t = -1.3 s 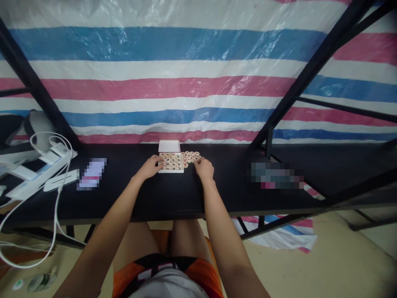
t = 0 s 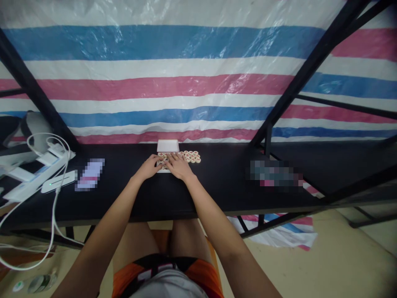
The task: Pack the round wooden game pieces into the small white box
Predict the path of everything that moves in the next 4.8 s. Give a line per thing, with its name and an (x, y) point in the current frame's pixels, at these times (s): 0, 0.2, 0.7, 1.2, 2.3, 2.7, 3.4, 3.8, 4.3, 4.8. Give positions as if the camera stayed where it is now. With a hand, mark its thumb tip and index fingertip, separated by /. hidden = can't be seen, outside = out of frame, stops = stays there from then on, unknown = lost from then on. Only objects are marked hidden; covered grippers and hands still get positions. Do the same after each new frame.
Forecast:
round wooden piece with red marking: hidden (169, 162) (166, 163) (187, 158) (190, 163) hidden hidden hidden hidden (189, 164)
round wooden piece with red marking: hidden hidden hidden hidden hidden hidden hidden (168, 155) (184, 157) (196, 165)
left hand: (163, 165)/(165, 160) (163, 165)/(164, 161) (163, 165)/(165, 162) (163, 165)/(164, 162) (163, 165)/(165, 162) (163, 165)/(164, 162) (157, 158)/(158, 153) (158, 162)/(159, 155) (158, 163)/(160, 154) (160, 159)/(160, 156)
right hand: (166, 162)/(167, 154) (168, 160)/(169, 158) (165, 165)/(167, 165) (190, 158)/(189, 154) (191, 163)/(187, 161) (191, 156)/(188, 154) (174, 162)/(172, 160) (165, 157)/(167, 155) (185, 158)/(185, 156) (196, 167)/(195, 166)

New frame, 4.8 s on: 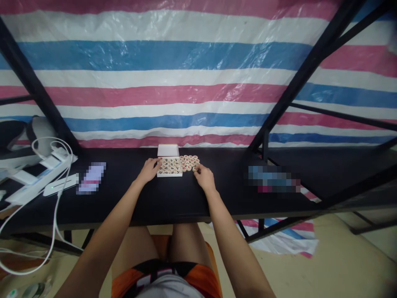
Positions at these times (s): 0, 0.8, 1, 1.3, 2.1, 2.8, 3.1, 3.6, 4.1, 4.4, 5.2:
round wooden piece with red marking: hidden hidden hidden hidden hidden (177, 171) (192, 167) (201, 169) stops
left hand: (160, 163)/(160, 160) (164, 163)/(165, 160) (165, 163)/(165, 160) (165, 164)/(165, 163) (174, 171)/(175, 172) (176, 173)/(180, 173) (169, 166)/(170, 165) (162, 166)/(163, 166) (163, 168)/(163, 167) (162, 168)/(163, 167) (164, 167)/(159, 169)
right hand: (196, 171)/(195, 170) (194, 168)/(191, 166) (191, 169)/(188, 168) (191, 170)/(187, 170) (182, 173)/(179, 168) (177, 174)/(177, 174) (192, 169)/(193, 167) (201, 170)/(201, 171) (199, 171)/(198, 170) (199, 170)/(198, 170) (196, 167)/(193, 167)

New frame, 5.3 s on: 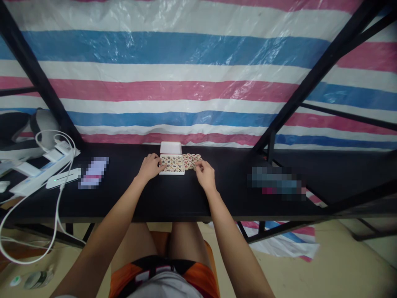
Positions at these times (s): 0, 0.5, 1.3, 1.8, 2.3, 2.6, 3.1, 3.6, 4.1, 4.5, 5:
round wooden piece with dark marking: hidden hidden hidden (161, 167) (162, 163) (156, 157) (153, 159) (155, 159) (156, 157) stops
left hand: (166, 165)/(161, 167) (166, 167)/(164, 168) (166, 167)/(162, 166) (164, 165)/(164, 165) (165, 163)/(166, 162) (158, 158)/(160, 158) (156, 160)/(155, 161) (156, 162)/(157, 160) (157, 163)/(158, 159) stops
right hand: (198, 166)/(194, 166) (186, 173)/(183, 173) stops

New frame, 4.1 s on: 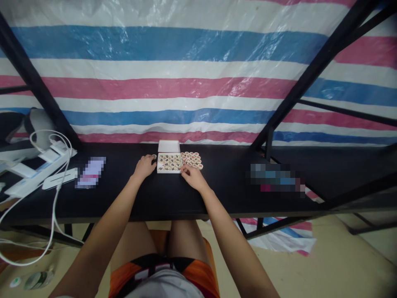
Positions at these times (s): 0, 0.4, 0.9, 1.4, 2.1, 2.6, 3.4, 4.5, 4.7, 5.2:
round wooden piece with dark marking: hidden hidden hidden hidden hidden hidden (161, 167) (160, 167) (154, 159) (146, 162)
left hand: (155, 162)/(156, 158) (156, 163)/(157, 157) (156, 163)/(158, 156) (156, 163)/(158, 156) (159, 160)/(161, 157) (165, 166)/(162, 168) (167, 168)/(163, 171) (164, 168)/(164, 170) (158, 159)/(159, 160) (146, 156)/(146, 158)

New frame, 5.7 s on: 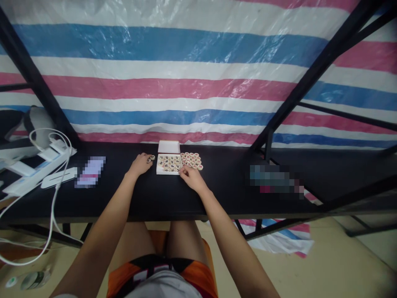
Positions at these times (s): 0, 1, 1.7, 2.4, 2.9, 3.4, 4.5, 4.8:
round wooden piece with dark marking: hidden hidden (160, 162) (159, 163) (139, 158) (143, 158) stops
left hand: (151, 162)/(153, 156) (153, 159)/(155, 158) (163, 164)/(163, 163) (162, 164)/(163, 160) (141, 159)/(141, 158) (148, 159)/(146, 158) (168, 166)/(168, 167) (168, 167)/(167, 167)

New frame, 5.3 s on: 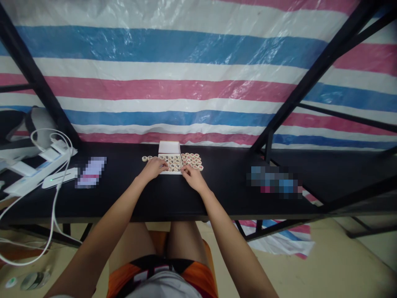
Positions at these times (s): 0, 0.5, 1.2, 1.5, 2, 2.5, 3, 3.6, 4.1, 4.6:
round wooden piece with dark marking: (166, 166) (166, 165) (166, 162) (160, 159) (137, 157) stops
left hand: (169, 168)/(168, 168) (168, 168)/(169, 166) (166, 164)/(169, 165) (161, 159)/(163, 160) (136, 156)/(138, 155) (138, 158)/(140, 158) (140, 158)/(142, 158) (169, 167)/(170, 168) (169, 170)/(170, 169) (169, 170)/(169, 171)

